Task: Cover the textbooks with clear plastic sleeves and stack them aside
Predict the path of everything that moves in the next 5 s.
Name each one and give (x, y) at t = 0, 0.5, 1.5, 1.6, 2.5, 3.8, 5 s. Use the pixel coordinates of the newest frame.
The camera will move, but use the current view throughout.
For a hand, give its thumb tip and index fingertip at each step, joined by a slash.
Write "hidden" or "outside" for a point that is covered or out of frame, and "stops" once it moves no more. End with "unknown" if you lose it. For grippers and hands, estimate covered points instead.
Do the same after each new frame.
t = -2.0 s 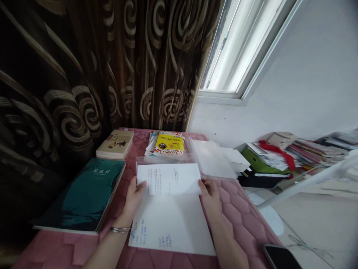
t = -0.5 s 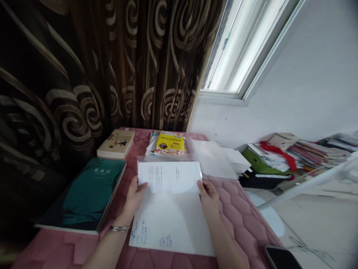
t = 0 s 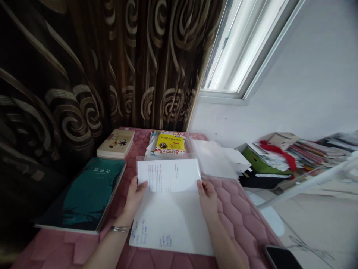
left hand: (148, 182)/(144, 178) (148, 181)/(144, 178) (148, 182)/(145, 177) (148, 182)/(145, 177) (148, 183)/(144, 177) (147, 182)/(143, 177) (185, 265)/(185, 232)

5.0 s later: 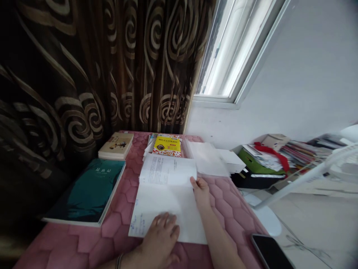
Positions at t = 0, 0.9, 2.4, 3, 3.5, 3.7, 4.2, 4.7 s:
blue math textbook: (167, 194) (165, 213) (165, 209) (164, 207) (164, 208) (164, 208) (163, 208) (163, 210)
clear plastic book sleeve: (169, 158) (164, 173) (164, 171) (165, 171) (164, 171) (163, 171) (160, 170) (165, 172)
right hand: (192, 177)/(194, 185) (187, 187)/(189, 187) (173, 196)/(176, 184) (166, 189)/(173, 181) (170, 178)/(175, 170) (175, 178)/(182, 171) (169, 178)/(173, 173) (140, 168)/(147, 169)

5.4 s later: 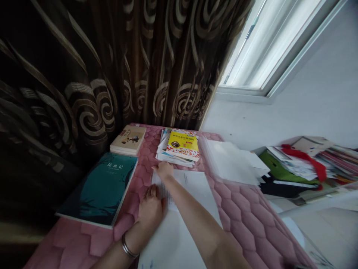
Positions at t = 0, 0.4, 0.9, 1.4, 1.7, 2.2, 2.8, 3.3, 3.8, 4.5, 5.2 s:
blue math textbook: (178, 214) (180, 213) (178, 211) (179, 212) (183, 214) (178, 213) (170, 216) (168, 214) (167, 214) (168, 213) (173, 215)
clear plastic book sleeve: (182, 173) (179, 171) (178, 170) (178, 171) (178, 171) (176, 169) (174, 173) stops
left hand: (160, 198)/(157, 188) (161, 196)/(157, 188) (178, 182)/(177, 172) (165, 180)/(158, 168) (176, 213)/(178, 198) unknown
right hand: (153, 167)/(159, 167) (184, 184)/(186, 183) (183, 182)/(181, 175) (194, 180)/(199, 172) (196, 183)/(198, 175) (195, 182)/(198, 174) (198, 188)/(196, 179) (197, 175)/(200, 176) (197, 176)/(202, 177) unknown

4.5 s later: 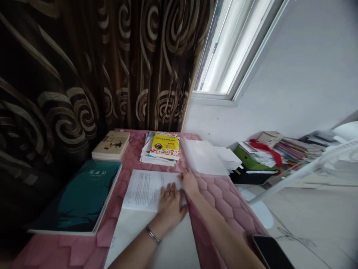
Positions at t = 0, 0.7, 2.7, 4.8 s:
blue math textbook: (152, 212) (157, 214) (172, 213) (150, 203)
clear plastic book sleeve: (157, 173) (157, 173) (172, 213) (150, 203)
left hand: (185, 205)/(180, 190) (144, 183)/(143, 172) unknown

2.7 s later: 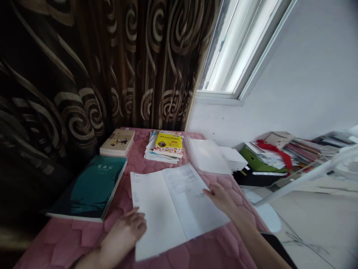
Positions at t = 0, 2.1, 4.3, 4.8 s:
blue math textbook: (175, 207) (153, 196) (159, 195) (163, 197)
clear plastic book sleeve: (175, 207) (153, 196) (159, 195) (163, 197)
right hand: (204, 189)/(207, 196) (157, 198)/(159, 183) unknown

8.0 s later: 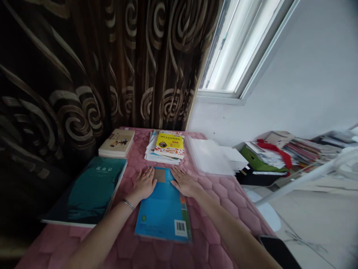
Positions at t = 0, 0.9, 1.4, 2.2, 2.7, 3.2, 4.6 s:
blue math textbook: (163, 203) (165, 201) (163, 200) (161, 200) (168, 179) (161, 193) (170, 198)
clear plastic book sleeve: (163, 203) (165, 201) (163, 200) (161, 200) (168, 179) (161, 193) (170, 198)
left hand: (154, 179)/(154, 169) (163, 209)/(165, 193) (151, 209)/(151, 193) (152, 194)/(147, 194) (177, 179)/(176, 181) (183, 202)/(182, 194) (170, 181)/(168, 171)
right hand: (171, 180)/(170, 169) (164, 187)/(169, 178) (168, 217)/(172, 196) (165, 217)/(172, 197) (183, 170)/(163, 167) (181, 180)/(175, 185) unknown

